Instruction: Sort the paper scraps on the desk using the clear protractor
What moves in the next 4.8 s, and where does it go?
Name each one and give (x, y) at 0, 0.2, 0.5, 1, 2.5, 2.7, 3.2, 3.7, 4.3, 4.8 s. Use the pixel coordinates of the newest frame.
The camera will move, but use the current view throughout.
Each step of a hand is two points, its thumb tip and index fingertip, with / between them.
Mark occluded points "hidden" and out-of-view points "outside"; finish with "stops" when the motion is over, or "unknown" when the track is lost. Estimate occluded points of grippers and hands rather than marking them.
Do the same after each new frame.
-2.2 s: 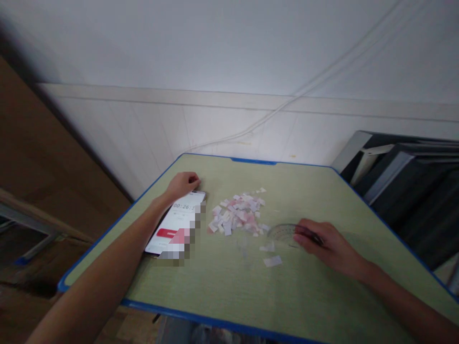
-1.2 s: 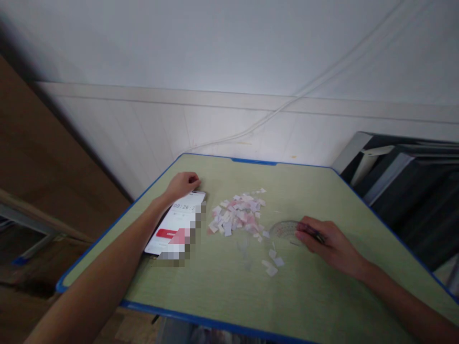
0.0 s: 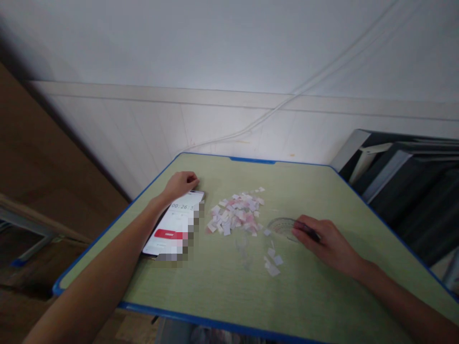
clear plastic protractor: (287, 230) (284, 237) (287, 248) (288, 238) (285, 250) (284, 253) stops
small bunch of white paper scraps: (273, 263) (273, 263) (273, 263) (273, 264) (272, 269) (272, 272) (273, 274) (272, 275) (272, 275) (273, 279)
right hand: (293, 229)/(301, 241) (288, 234)/(298, 247) (289, 245)/(302, 256) (291, 236)/(304, 248) (285, 246)/(298, 256) (284, 249)/(295, 258) (285, 252)/(296, 260) (284, 252)/(296, 260) stops

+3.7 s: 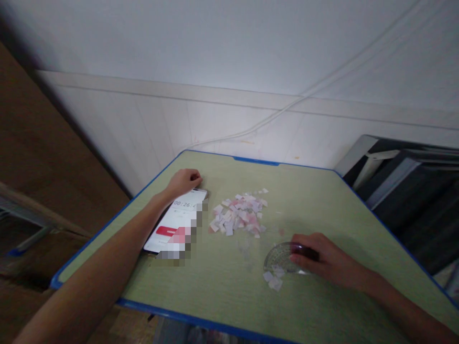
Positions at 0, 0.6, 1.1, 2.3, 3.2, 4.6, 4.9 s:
small bunch of white paper scraps: (274, 278) (274, 278) (275, 282) (275, 284) (275, 286) (276, 288) (276, 290)

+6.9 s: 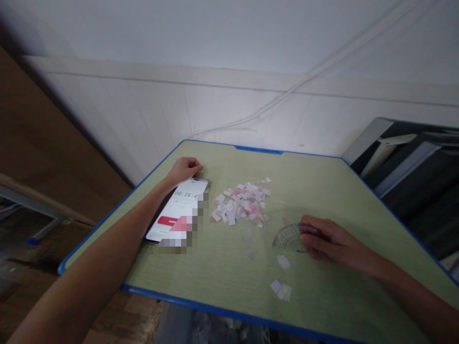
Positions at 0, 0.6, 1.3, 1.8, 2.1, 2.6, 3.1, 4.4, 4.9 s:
clear plastic protractor: (293, 238) (293, 250) (309, 269) (309, 252) (329, 272) (307, 252) (308, 262) (312, 263) (332, 309)
small bunch of white paper scraps: (281, 290) (281, 290) (306, 290) (315, 303) (315, 303) (315, 303) (315, 303) (315, 303) (333, 339)
single white paper scrap: (283, 262) (282, 265) (272, 253) stops
right hand: (299, 235)/(308, 248) (296, 246)/(316, 257) (311, 267)/(329, 270) (310, 252)/(327, 260) (326, 268)/(340, 272) (309, 251)/(327, 262) (309, 259)/(331, 268) (313, 260)/(330, 266) (333, 309)/(349, 303)

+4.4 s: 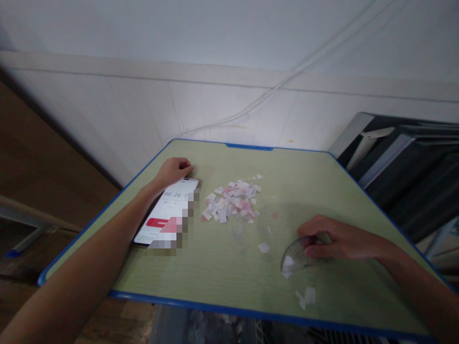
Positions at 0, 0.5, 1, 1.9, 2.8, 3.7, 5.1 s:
clear plastic protractor: (301, 254) (320, 297) (307, 277) (287, 248) (305, 258) (295, 259) (293, 272)
small bunch of white paper scraps: (306, 297) (318, 324) hidden hidden hidden hidden hidden
single white paper scrap: (264, 247) (264, 247) (264, 247) (264, 247) (278, 264) (275, 273) (273, 291)
right hand: (302, 252)/(319, 256) (320, 296)/(335, 289) unknown

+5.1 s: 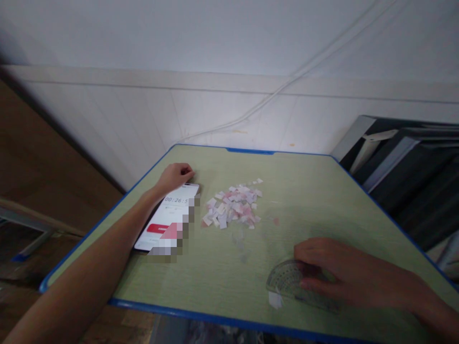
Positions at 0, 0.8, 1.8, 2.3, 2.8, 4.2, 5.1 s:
clear plastic protractor: (296, 281) (296, 281) (296, 280) (289, 258) (287, 245) (288, 251) (289, 259)
right hand: (300, 282)/(308, 282) (301, 283)/(309, 283) (299, 278)/(308, 281) (292, 257)/(301, 267) (294, 243)/(294, 253) (292, 248)/(300, 262) (291, 255)/(299, 267)

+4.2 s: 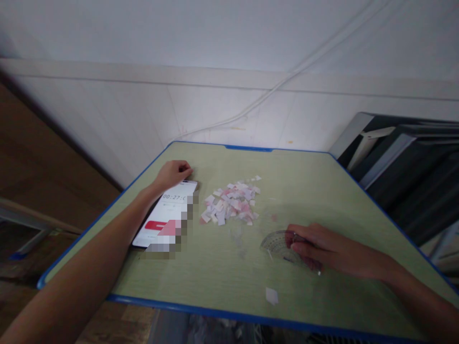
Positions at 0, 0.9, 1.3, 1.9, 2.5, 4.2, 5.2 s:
clear plastic protractor: (285, 247) (286, 255) (286, 255) (286, 254) (286, 257) hidden (271, 244)
right hand: (290, 244)/(297, 257) (289, 251)/(296, 262) (288, 250)/(294, 260) (288, 250)/(294, 260) (289, 254)/(300, 267) unknown

